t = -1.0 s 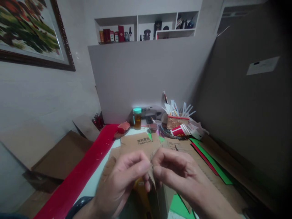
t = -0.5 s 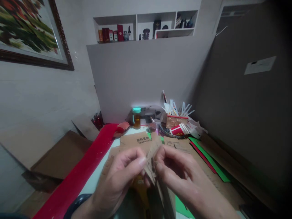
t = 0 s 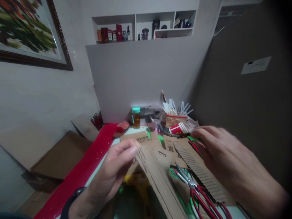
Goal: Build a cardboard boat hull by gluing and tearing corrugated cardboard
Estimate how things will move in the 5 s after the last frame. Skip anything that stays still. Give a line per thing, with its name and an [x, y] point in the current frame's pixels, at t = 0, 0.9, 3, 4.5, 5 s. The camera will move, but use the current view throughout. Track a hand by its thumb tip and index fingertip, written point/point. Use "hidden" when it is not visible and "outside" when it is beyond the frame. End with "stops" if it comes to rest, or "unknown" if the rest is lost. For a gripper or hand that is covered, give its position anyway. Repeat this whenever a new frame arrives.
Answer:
brown corrugated cardboard panel: [159, 181] [175, 176] [146, 144] [140, 157] [144, 153]
left hand: [139, 146]/[135, 161] [145, 165]/[144, 174] [146, 165]/[147, 182] [144, 159]/[140, 167] [147, 159]/[144, 166]
right hand: [193, 142]/[189, 141] [177, 135]/[173, 133] unknown

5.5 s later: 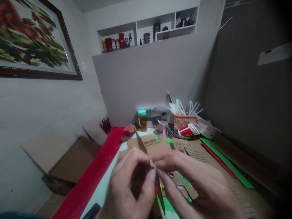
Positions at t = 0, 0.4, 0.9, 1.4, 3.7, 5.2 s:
brown corrugated cardboard panel: [151, 162] [151, 162] [153, 161] [153, 158] [154, 154] [158, 155]
left hand: [147, 167]/[153, 171] [151, 166]/[155, 173] [155, 172]/[154, 178] [157, 173]/[154, 180] [156, 165]/[153, 173] [140, 153]/[145, 153]
right hand: [163, 173]/[156, 174] [164, 175]/[156, 179] [164, 171]/[163, 185] [161, 167]/[163, 180] [159, 162]/[165, 171] [173, 151]/[185, 161]

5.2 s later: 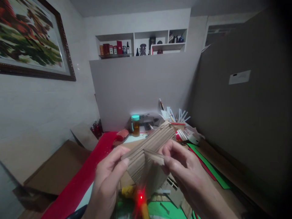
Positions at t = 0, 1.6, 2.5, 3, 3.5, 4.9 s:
brown corrugated cardboard panel: [148, 157] [131, 154] [129, 165] [131, 164] stops
left hand: [132, 155]/[136, 156] [98, 135]/[105, 127] [139, 171]/[134, 163] [140, 172]/[134, 164] [140, 168]/[135, 164] [139, 166]/[135, 162]
right hand: [161, 153]/[170, 162] [171, 166]/[153, 146] [151, 196]/[141, 184] [155, 180]/[155, 193] [154, 179]/[151, 189] [156, 176]/[159, 190]

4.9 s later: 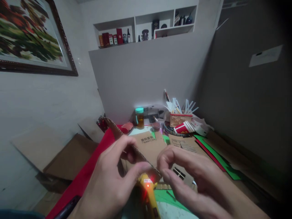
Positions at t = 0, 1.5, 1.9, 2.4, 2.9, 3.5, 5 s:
brown corrugated cardboard panel: [137, 155] [165, 156] [166, 157] [168, 158] stops
left hand: [145, 158]/[141, 154] [164, 169]/[163, 185] [165, 171]/[164, 189] [162, 170]/[166, 189] [165, 174]/[165, 188] [164, 171]/[166, 187] [166, 176]/[169, 192]
right hand: [164, 168]/[168, 183] [170, 177]/[172, 182] [171, 177]/[174, 188] [171, 176]/[173, 186] [171, 175]/[175, 188] [171, 179]/[173, 187] [174, 182]/[176, 191]

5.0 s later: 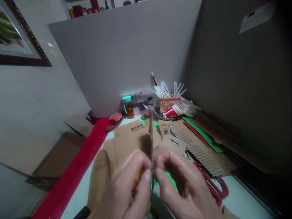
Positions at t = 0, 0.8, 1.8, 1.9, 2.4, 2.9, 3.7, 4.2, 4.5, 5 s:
brown corrugated cardboard panel: [151, 146] [151, 145] [149, 144] [150, 145] [147, 145] [144, 154] [159, 153] [161, 156] [161, 155] [154, 155]
left hand: [148, 165]/[151, 181] [151, 164]/[153, 181] [149, 159]/[149, 176] [149, 159]/[147, 174] [136, 149]/[140, 158] [122, 141]/[128, 154] [162, 175]/[168, 195] [163, 181]/[161, 200] [165, 182]/[165, 200] [136, 151]/[140, 164]
right hand: [158, 169]/[160, 178] [162, 168]/[158, 179] [158, 166]/[159, 182] [159, 167]/[158, 180] [159, 160]/[158, 168] [174, 140]/[173, 141] [159, 161]/[171, 186] [160, 172]/[173, 186] [160, 170]/[171, 187] [160, 158]/[163, 158]

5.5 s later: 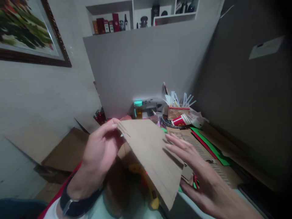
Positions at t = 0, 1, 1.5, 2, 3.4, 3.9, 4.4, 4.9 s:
brown corrugated cardboard panel: [155, 155] [146, 134] [149, 159] [149, 172] [163, 180] [166, 184] [167, 184] [163, 193]
left hand: [119, 125]/[120, 128] [133, 147]/[138, 133] [137, 137]/[141, 133] [146, 139]/[146, 144] [161, 154]/[158, 162] [166, 156]/[163, 165] [165, 156]/[161, 163] [151, 139]/[151, 143]
right hand: [180, 170]/[166, 149] [169, 153]/[155, 129] [162, 172]/[145, 146] [151, 173]/[141, 159] [158, 154]/[169, 174] [162, 155]/[178, 175] [163, 151]/[177, 176] [154, 169]/[166, 176]

